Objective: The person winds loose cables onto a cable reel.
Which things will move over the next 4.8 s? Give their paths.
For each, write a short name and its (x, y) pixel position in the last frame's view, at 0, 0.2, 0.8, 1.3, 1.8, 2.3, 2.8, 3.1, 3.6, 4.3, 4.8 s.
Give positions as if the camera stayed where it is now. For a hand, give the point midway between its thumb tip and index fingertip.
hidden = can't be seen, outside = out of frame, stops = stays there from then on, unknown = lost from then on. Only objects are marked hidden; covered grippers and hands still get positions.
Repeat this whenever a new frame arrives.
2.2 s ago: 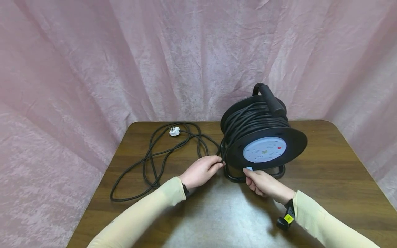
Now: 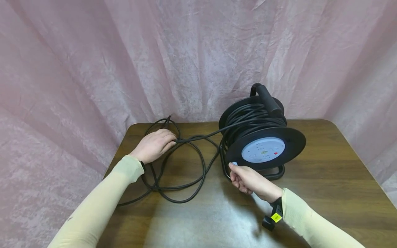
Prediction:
left hand: (174, 142) (177, 144) (190, 149) (194, 150) (199, 145) (201, 140) (202, 143) (196, 141) (197, 140) (198, 144) (191, 144)
right hand: (229, 173) (228, 171) (227, 166) (229, 162) (234, 157) (247, 149) (255, 147) (258, 146) (269, 144) (276, 144) (282, 144)

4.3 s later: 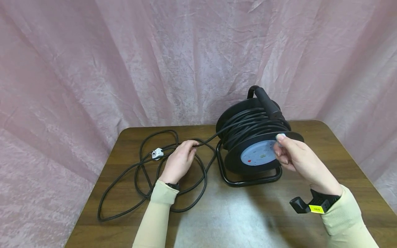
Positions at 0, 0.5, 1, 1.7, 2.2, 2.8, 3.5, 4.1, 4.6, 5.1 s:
left hand: (195, 147) (187, 147) (179, 143) (176, 141) (176, 139) (177, 140) (180, 143) (180, 142) (181, 142) (174, 136)
right hand: (276, 146) (281, 146) (284, 147) (286, 148) (287, 148) (291, 152) (291, 157) (290, 160) stops

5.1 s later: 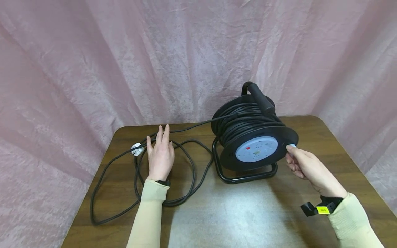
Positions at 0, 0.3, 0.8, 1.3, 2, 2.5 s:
left hand: (169, 134) (165, 137) (167, 140) (152, 141) (142, 133) (173, 194)

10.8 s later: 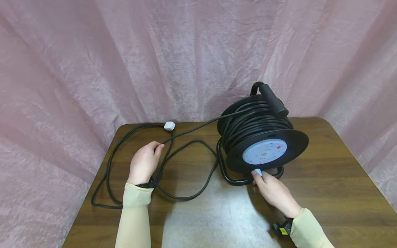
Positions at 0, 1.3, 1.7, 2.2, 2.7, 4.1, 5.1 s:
left hand: (162, 146) (165, 148) (167, 149) (169, 147) (171, 149) (183, 149) (182, 150)
right hand: (252, 176) (240, 177) (237, 177) (233, 177) (230, 175) (241, 161) (260, 151)

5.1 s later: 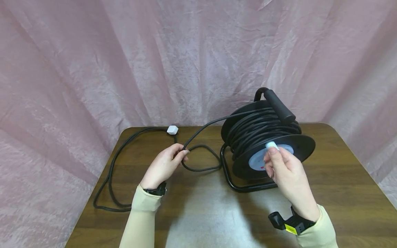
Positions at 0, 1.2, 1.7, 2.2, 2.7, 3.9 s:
left hand: (186, 153) (190, 152) (190, 146) (195, 150) (198, 150) (204, 155)
right hand: (264, 155) (291, 142) (298, 140) (302, 141) (306, 143) (308, 152)

